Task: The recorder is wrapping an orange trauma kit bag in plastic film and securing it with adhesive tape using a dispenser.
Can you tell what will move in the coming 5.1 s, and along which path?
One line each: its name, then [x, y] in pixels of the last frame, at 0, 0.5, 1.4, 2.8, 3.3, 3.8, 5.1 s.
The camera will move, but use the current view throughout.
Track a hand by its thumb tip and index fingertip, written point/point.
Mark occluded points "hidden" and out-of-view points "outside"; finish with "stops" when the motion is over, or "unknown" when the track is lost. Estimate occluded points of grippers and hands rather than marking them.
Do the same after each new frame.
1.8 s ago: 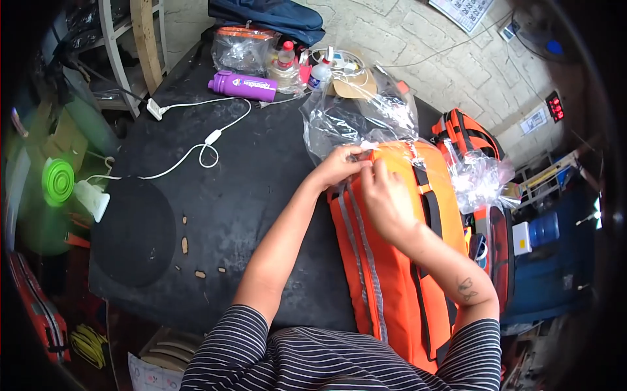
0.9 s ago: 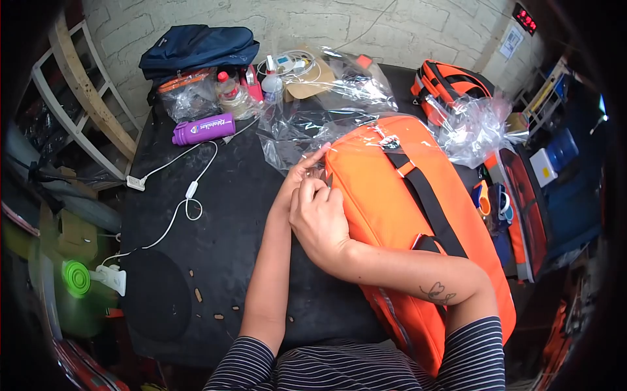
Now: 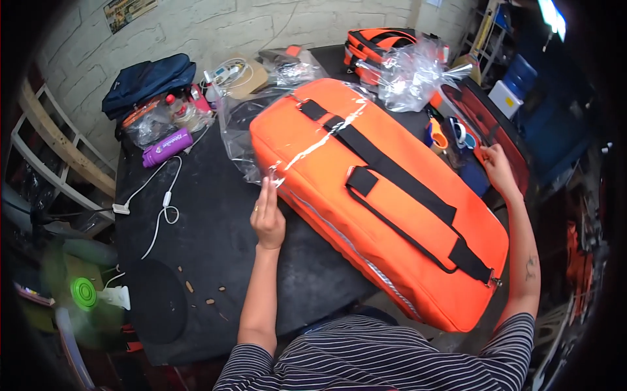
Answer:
large orange trauma bag with black panel: [377, 200] [377, 200] [377, 200] [371, 183] [406, 203] [406, 203] [405, 175]
clear plastic wrapping bag: [279, 117] [279, 110] [302, 91] [312, 70] [347, 108] [383, 136] [437, 177]
left hand: [270, 201]/[273, 182] [246, 194]/[235, 191] [257, 193]/[252, 190] [246, 160]/[256, 173] [298, 205]/[293, 216] [335, 260]/[338, 252] [405, 243]/[398, 238]
right hand: [486, 160]/[482, 152] [439, 182]/[438, 179] [350, 106]/[344, 98] [426, 147]/[422, 147] [415, 133]/[411, 130] [442, 154]/[439, 152] [438, 236]/[443, 210]

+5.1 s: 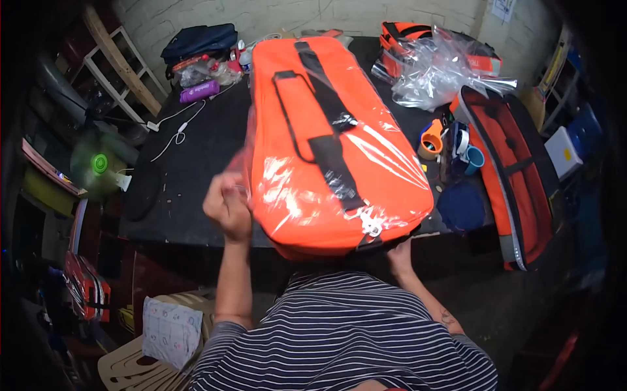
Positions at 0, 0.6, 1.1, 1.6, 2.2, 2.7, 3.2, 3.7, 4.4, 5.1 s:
large orange trauma bag with black panel: [328, 147] [340, 113] [338, 110] [330, 99] [319, 105] [319, 112] [317, 110] [313, 113] [312, 114] [311, 109]
clear plastic wrapping bag: [328, 147] [342, 97] [339, 87] [328, 83] [320, 105] [320, 107] [323, 106] [309, 120] [313, 110] [314, 109]
left hand: [228, 180]/[241, 181] [359, 159]/[343, 106] [280, 168]/[281, 160] [291, 145]/[295, 143] [352, 190]/[364, 148] [316, 173]/[321, 154] [258, 221]/[258, 221] [228, 229]/[229, 232] [327, 159]/[325, 155] [246, 172]/[230, 134]
right hand: [372, 243]/[397, 219] [377, 219]/[370, 226] [341, 224]/[334, 203] [359, 210]/[355, 193] [329, 203]/[347, 183] [337, 203]/[336, 184] [335, 185]/[341, 177] [331, 191]/[340, 183] [327, 219]/[336, 217] [329, 183]/[329, 180]

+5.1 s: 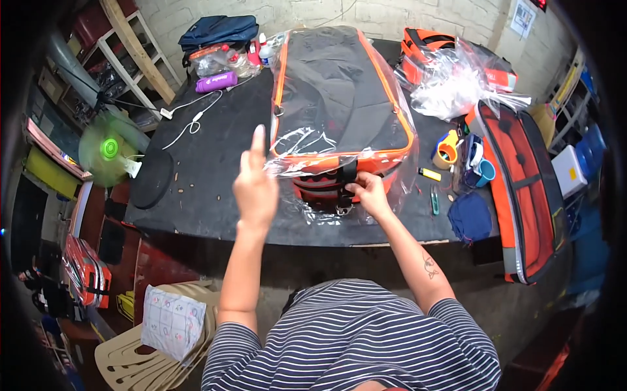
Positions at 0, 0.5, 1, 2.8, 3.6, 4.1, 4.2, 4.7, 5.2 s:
large orange trauma bag with black panel: [338, 112] [325, 109] [331, 116] [333, 121] stops
clear plastic wrapping bag: [340, 112] [325, 113] [330, 120] [325, 123] [328, 124] [345, 115] [347, 113] [344, 92] [337, 108]
yellow lighter: [430, 174] [430, 174] [430, 174] [331, 212] [351, 222] [443, 224] stops
left hand: [271, 170]/[260, 132] [300, 199]/[266, 187] [257, 221]/[257, 223] [277, 203]/[276, 171] [273, 206]/[266, 179] [375, 166]/[350, 109] [384, 134]/[396, 80] outside [376, 45]/[376, 48]
right hand: [348, 186]/[348, 182] [336, 165]/[336, 161] [350, 180]/[352, 180] [324, 209]/[337, 205] [341, 221]/[356, 213] [388, 221]/[389, 215] [355, 229]/[355, 218] [329, 228]/[325, 207] [342, 239]/[337, 234]

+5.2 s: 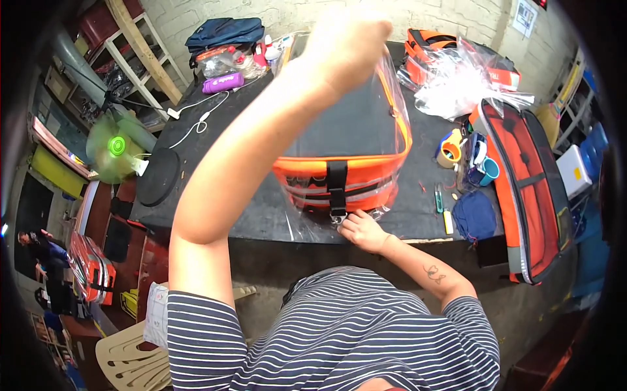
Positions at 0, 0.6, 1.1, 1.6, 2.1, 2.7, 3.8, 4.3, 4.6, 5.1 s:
large orange trauma bag with black panel: [341, 122] [341, 122] [323, 115] [336, 113] [326, 113] [338, 117] [360, 117] [363, 110] stops
clear plastic wrapping bag: [343, 103] [339, 120] [336, 119] [338, 123] [329, 118] [341, 125] [360, 109] [364, 112] stops
left hand: [378, 40]/[378, 43] [342, 200]/[350, 185] [308, 169]/[259, 154] [248, 201]/[248, 201] [303, 186]/[278, 150] [265, 170]/[270, 157] [322, 164]/[290, 147] [360, 152]/[341, 118] [360, 140]/[369, 132] [355, 186]/[364, 176]
right hand: [347, 235]/[342, 229] [344, 227]/[342, 224] [343, 212]/[344, 210] [358, 210]/[357, 208] [348, 219]/[347, 216] [404, 162]/[405, 159] [397, 184]/[410, 160] [352, 233]/[353, 214] [349, 212]/[351, 188] [350, 231]/[353, 211]

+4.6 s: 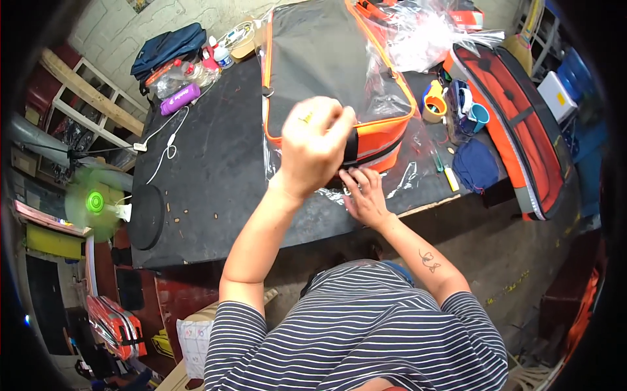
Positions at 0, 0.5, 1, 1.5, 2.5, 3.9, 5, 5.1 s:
clear plastic wrapping bag: [336, 93] [335, 92] [338, 91] [345, 84] [347, 81] [334, 83] stops
left hand: [343, 125]/[351, 114] [348, 171]/[354, 157] [348, 172]/[354, 159] [350, 183]/[353, 173] [363, 182]/[367, 165] [348, 175]/[345, 158] [356, 173]/[348, 144] [357, 179]/[345, 145]
right hand: [348, 197]/[343, 173] [354, 215]/[352, 195] [359, 187]/[362, 186] [357, 180]/[362, 177] [355, 175]/[356, 175] [358, 165]/[359, 162] [363, 162]/[351, 146] [361, 162]/[355, 147]

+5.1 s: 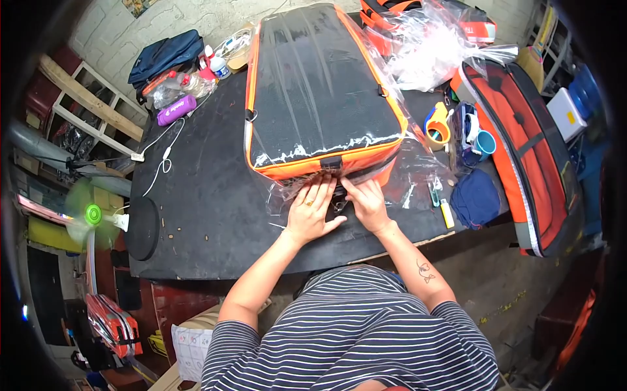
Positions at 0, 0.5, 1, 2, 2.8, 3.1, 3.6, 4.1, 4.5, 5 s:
large orange trauma bag with black panel: [321, 98] [321, 98] [321, 98] [321, 98] [317, 97] [304, 106] stops
clear plastic wrapping bag: [327, 108] [325, 106] [323, 109] [327, 104] [315, 116] [317, 129] [325, 121] [319, 114] [313, 111] [317, 109]
left hand: [344, 215]/[334, 180] [336, 204]/[332, 192] [330, 199]/[331, 190] [338, 208]/[339, 192] [224, 217]/[223, 215] [233, 217]/[212, 201] [327, 188]/[308, 190] [327, 198]/[333, 183] [319, 188]/[323, 177] [329, 209]/[326, 184]
right hand: [350, 197]/[344, 182] [350, 189]/[350, 187] [346, 235]/[341, 219] [376, 178]/[394, 159] [398, 154]/[399, 136] [370, 212]/[372, 199] [352, 226]/[348, 220] [331, 215]/[328, 207] [334, 203]/[332, 198] [340, 193]/[339, 191]

